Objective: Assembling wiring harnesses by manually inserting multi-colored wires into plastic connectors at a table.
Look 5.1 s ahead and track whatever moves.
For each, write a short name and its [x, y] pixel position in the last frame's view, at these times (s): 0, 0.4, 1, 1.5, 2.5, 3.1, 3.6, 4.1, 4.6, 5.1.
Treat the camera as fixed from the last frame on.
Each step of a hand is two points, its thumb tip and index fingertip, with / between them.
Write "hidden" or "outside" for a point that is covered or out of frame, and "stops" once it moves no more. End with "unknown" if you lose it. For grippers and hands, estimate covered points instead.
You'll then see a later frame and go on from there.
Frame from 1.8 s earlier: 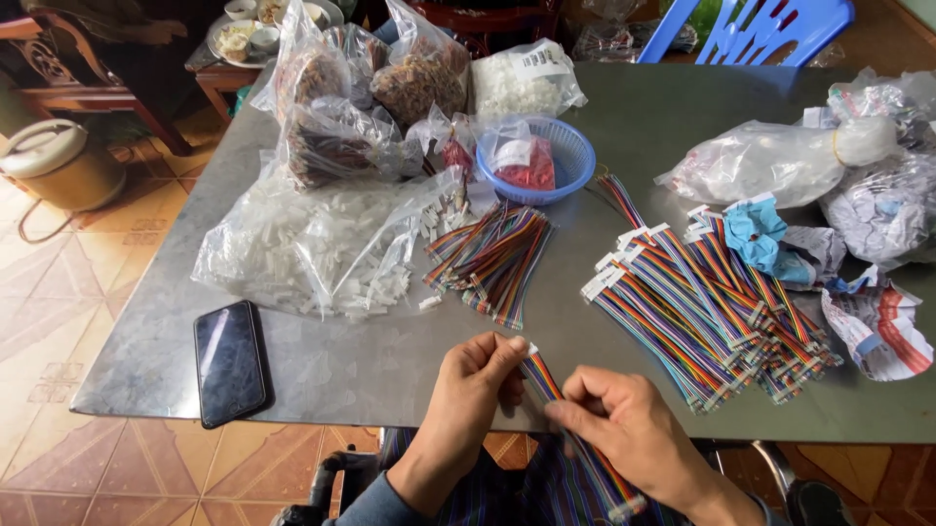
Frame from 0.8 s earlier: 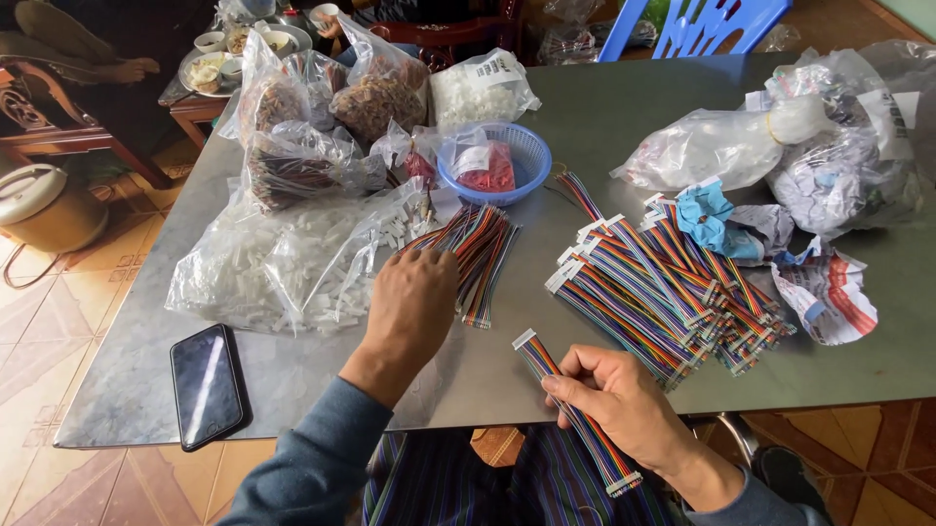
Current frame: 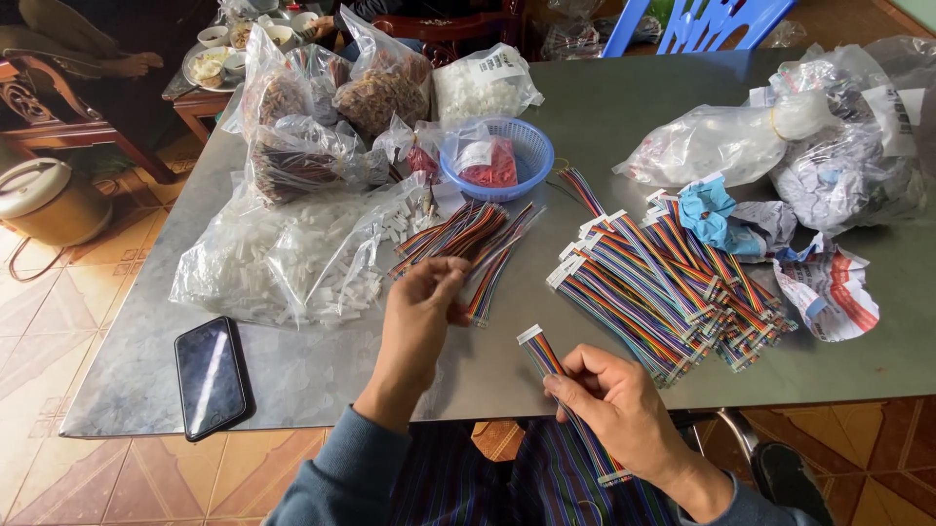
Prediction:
rainbow ribbon cable with two white connectors: [573, 405] [556, 393] [548, 391] [544, 395] [611, 322] hidden hidden hidden hidden hidden
rainbow ribbon cable with split wires: [474, 286] [487, 296] [485, 291] [480, 293] [460, 297] [526, 296] [494, 295] [514, 302] [534, 320] [547, 349]
left hand: [457, 273]/[469, 268] [499, 327]/[502, 355] [509, 334]/[498, 361] [499, 324]/[483, 354] [490, 354]/[477, 335] [526, 377]/[496, 372] [494, 353]/[496, 368] [500, 362]/[502, 378] [519, 387]/[520, 398] [536, 414]/[535, 426]
right hand: [549, 382]/[563, 400] [534, 381]/[542, 397] [517, 351]/[526, 373] [507, 353]/[516, 372] [566, 277]/[568, 287] [503, 323]/[527, 341] [495, 356]/[495, 359] [506, 349]/[504, 347] [511, 360]/[513, 358] [533, 319]/[534, 316]

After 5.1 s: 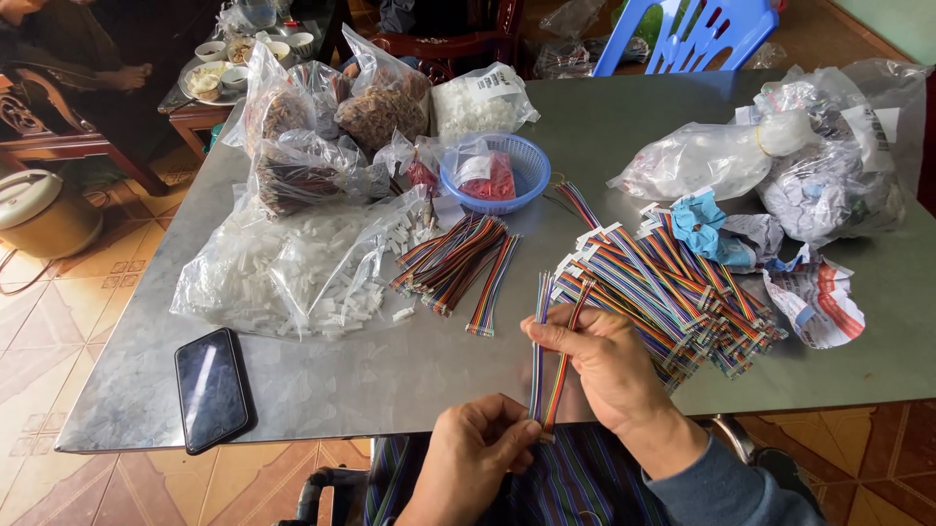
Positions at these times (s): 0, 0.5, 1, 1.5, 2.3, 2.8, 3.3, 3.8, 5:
rainbow ribbon cable with split wires: [547, 359] [557, 401] [541, 437] [556, 443] [557, 399] [557, 401] [547, 389] [537, 389] [545, 385]
small white plastic connector: [402, 313] [402, 313] [402, 313] [402, 313] hidden hidden hidden hidden [488, 357]
left hand: [538, 424]/[536, 436] [524, 389]/[518, 391] [503, 373]/[501, 381] [503, 376]/[506, 389] [403, 316]/[405, 327] [445, 346]/[448, 348] [499, 364]/[493, 361] [496, 360]/[489, 376] [486, 366]/[488, 354]
right hand: [534, 330]/[534, 327] [520, 353]/[531, 358] [495, 389]/[516, 406] [497, 397]/[528, 409] [511, 364]/[521, 380] [510, 368]/[516, 386] [508, 367]/[520, 388] [501, 376]/[503, 391] [516, 359]/[516, 375]

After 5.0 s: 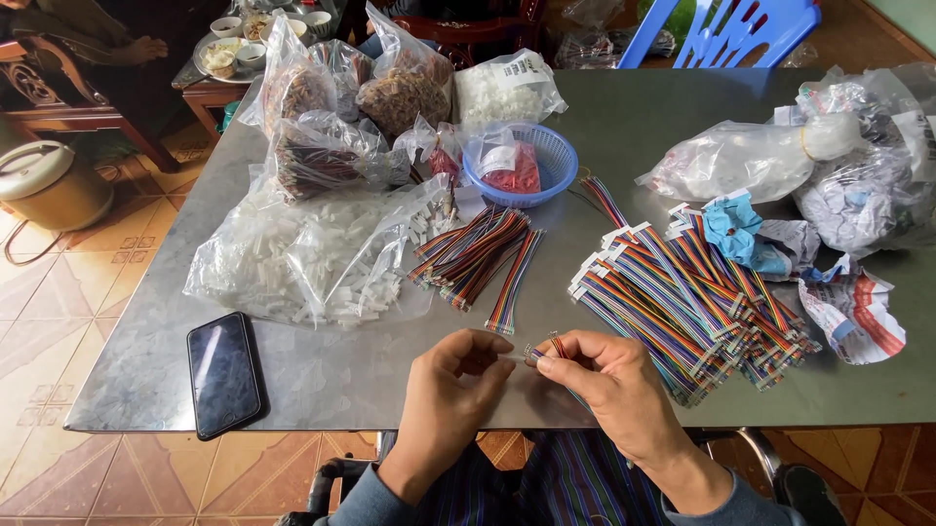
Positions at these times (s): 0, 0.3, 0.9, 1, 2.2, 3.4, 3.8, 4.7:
rainbow ribbon cable with split wires: [569, 389] [566, 393] [554, 370] [552, 370] [557, 353] [552, 361] stops
left hand: [507, 365]/[509, 353] [513, 356]/[521, 346] [504, 355]/[513, 360] [516, 359]/[519, 363] [503, 348]/[503, 328] [503, 342]/[514, 328] stops
right hand: [540, 359]/[539, 376] [532, 368]/[537, 389] [537, 366]/[533, 374] [536, 367]/[535, 381] [537, 350]/[538, 367] [524, 361]/[522, 371] stops

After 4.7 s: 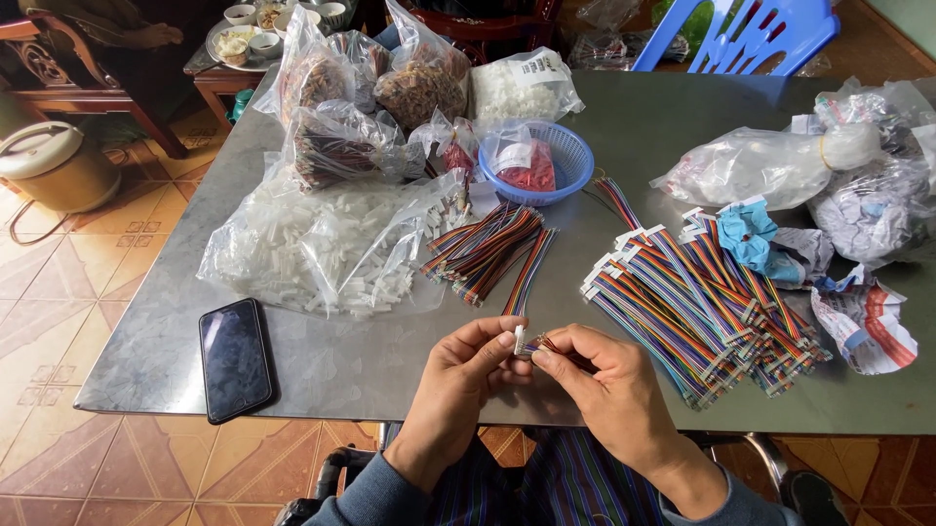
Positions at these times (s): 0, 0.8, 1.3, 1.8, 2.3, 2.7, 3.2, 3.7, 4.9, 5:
rainbow ribbon cable with split wires: [560, 354] [565, 357] [570, 360] [564, 354] [558, 348] [558, 349] [552, 343] [597, 370] [576, 367] [576, 370]
small white plastic connector: [518, 340] [520, 340] [522, 345] [523, 344] [519, 342] [519, 342] [511, 338] hidden [495, 343] [495, 343]
left hand: [514, 334]/[527, 324] [515, 336]/[528, 323] [518, 341]/[529, 329] [518, 350]/[526, 329] [517, 346]/[522, 331] [515, 344]/[523, 332] [507, 340]/[514, 327] [537, 380]/[539, 355] [566, 436]/[559, 447] [568, 440]/[559, 448]
right hand: [536, 357]/[534, 366] [540, 359]/[536, 365] [539, 359]/[542, 377] [545, 357]/[563, 382] [538, 350]/[559, 369] [536, 351]/[559, 367] [533, 351]/[559, 370] [589, 303]/[590, 303] [550, 407]/[549, 408] [552, 403]/[552, 407]

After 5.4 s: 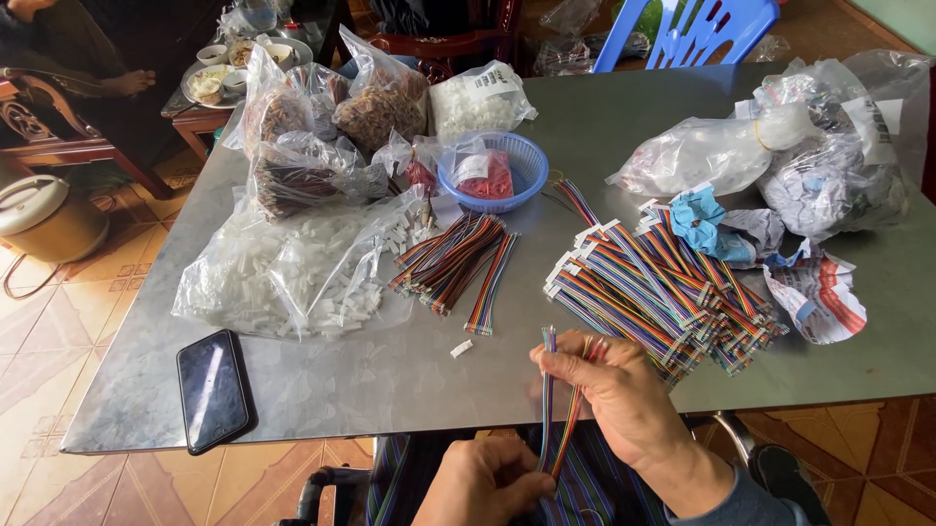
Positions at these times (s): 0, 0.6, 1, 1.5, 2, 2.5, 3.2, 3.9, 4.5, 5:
rainbow ribbon cable with split wires: [557, 418] [543, 454] [546, 455] [540, 414] [570, 403] [554, 393] [532, 374] [530, 354] [512, 356] [509, 354]
small white plastic connector: [461, 349] [461, 349] [461, 349] [461, 349] hidden hidden hidden [477, 348] stops
left hand: [553, 484]/[529, 492] [502, 383]/[502, 397] [512, 394]/[500, 412] [501, 386]/[498, 403] [462, 354]/[461, 355] [473, 356]/[478, 351] [499, 363]/[493, 376] [476, 343]/[482, 346] [477, 341]/[488, 333] [477, 341]/[485, 332]
right hand: [540, 357]/[556, 369] [497, 411]/[510, 427] [501, 414]/[510, 431] [506, 398]/[523, 422] [525, 367]/[534, 383] [514, 359]/[524, 378] [509, 370]/[520, 390] [516, 355]/[514, 369] [497, 353]/[502, 371] [495, 355]/[493, 367]

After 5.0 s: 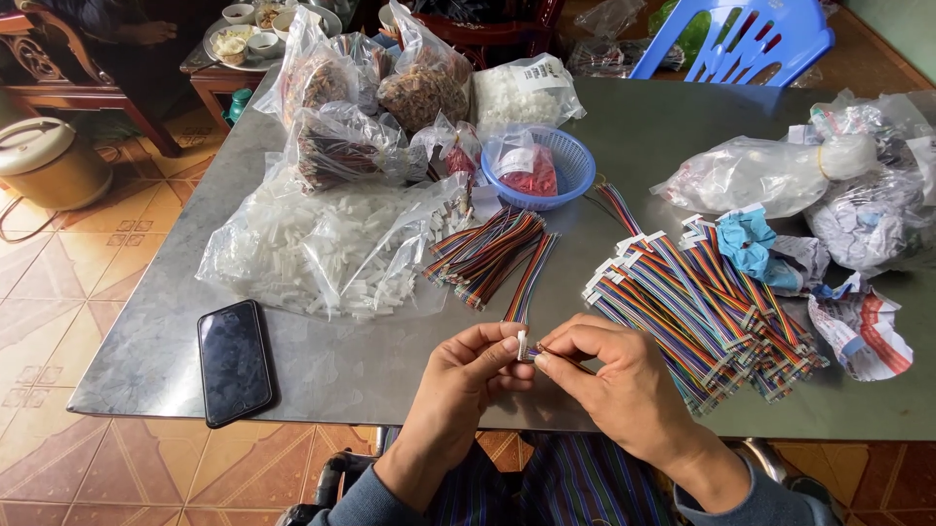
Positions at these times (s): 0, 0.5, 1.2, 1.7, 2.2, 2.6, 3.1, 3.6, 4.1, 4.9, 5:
left hand: [518, 340]/[525, 332] [522, 344]/[527, 334] [518, 353]/[526, 333] [515, 349]/[524, 332] [510, 343]/[521, 326] [512, 346]/[522, 328] [510, 350]/[525, 331] [513, 344]/[521, 326] [517, 347]/[523, 327] [526, 342]/[526, 364] [527, 343]/[529, 364]

